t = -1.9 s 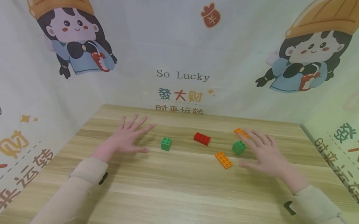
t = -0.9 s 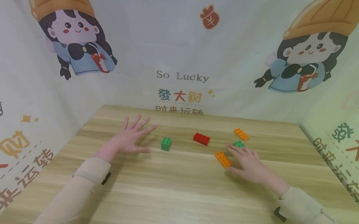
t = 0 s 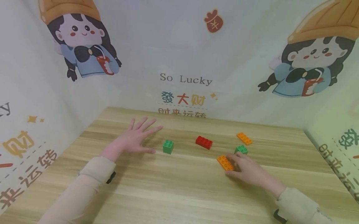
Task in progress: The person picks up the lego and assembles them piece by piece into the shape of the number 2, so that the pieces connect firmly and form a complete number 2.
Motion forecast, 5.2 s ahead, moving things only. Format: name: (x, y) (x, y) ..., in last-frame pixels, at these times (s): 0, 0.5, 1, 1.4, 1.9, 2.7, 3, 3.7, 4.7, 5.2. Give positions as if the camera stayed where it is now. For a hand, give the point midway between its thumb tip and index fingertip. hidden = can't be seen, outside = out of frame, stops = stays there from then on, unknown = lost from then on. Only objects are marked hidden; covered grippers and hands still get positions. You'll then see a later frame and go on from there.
flat orange lego plate: (225, 164) (224, 165) (223, 166) (223, 166) (223, 167) (219, 168) (216, 168) (213, 172) (205, 175) (199, 179)
right hand: (218, 160) (216, 162) (217, 163) (217, 163) (217, 163) (214, 165) (212, 166) (209, 168) (202, 172) (198, 175)

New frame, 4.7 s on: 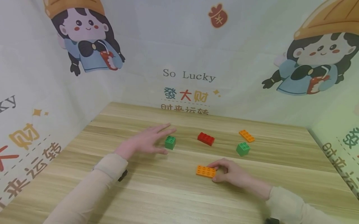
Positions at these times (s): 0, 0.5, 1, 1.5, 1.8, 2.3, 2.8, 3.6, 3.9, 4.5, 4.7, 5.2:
flat orange lego plate: (206, 172) (200, 175) (197, 177) (194, 179) (194, 179) (194, 179) (195, 179) (199, 179) stops
green square lego brick: (170, 142) (170, 142) (170, 142) (170, 142) (170, 142) (170, 143) (171, 143) (174, 145) (176, 146) (184, 150) (187, 153) (190, 157)
left hand: (168, 138) (170, 140) (171, 140) (171, 140) (171, 140) (170, 140) (169, 140) (173, 141) (175, 142) (182, 147) (185, 150) (189, 153)
right hand: (203, 168) (199, 171) (196, 173) (193, 174) (193, 174) (195, 175) (196, 174) (199, 174) stops

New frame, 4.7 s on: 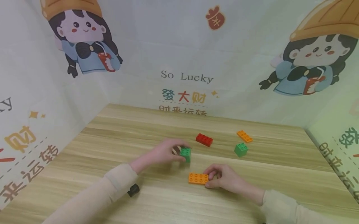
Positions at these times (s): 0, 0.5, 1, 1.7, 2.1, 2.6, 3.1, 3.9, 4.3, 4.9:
green square lego brick: (186, 154) (189, 158) (192, 164) (193, 170) (193, 172) stops
left hand: (184, 151) (187, 154) (190, 160) (191, 166) stops

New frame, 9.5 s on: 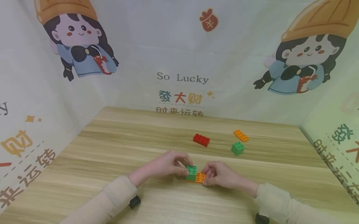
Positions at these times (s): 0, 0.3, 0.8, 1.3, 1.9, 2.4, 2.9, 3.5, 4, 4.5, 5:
left hand: (186, 167) (186, 166) (186, 166) (186, 166) (188, 147) (191, 135) (194, 133) (194, 136) (194, 136) (192, 135) (189, 139)

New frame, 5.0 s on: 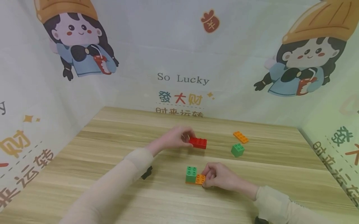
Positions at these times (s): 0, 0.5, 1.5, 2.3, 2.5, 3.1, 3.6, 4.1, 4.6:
red rectangular lego brick: (197, 143) (196, 151) (196, 157) (197, 165) (197, 166) (197, 168) stops
left hand: (189, 140) (186, 148) (186, 154) (187, 161) stops

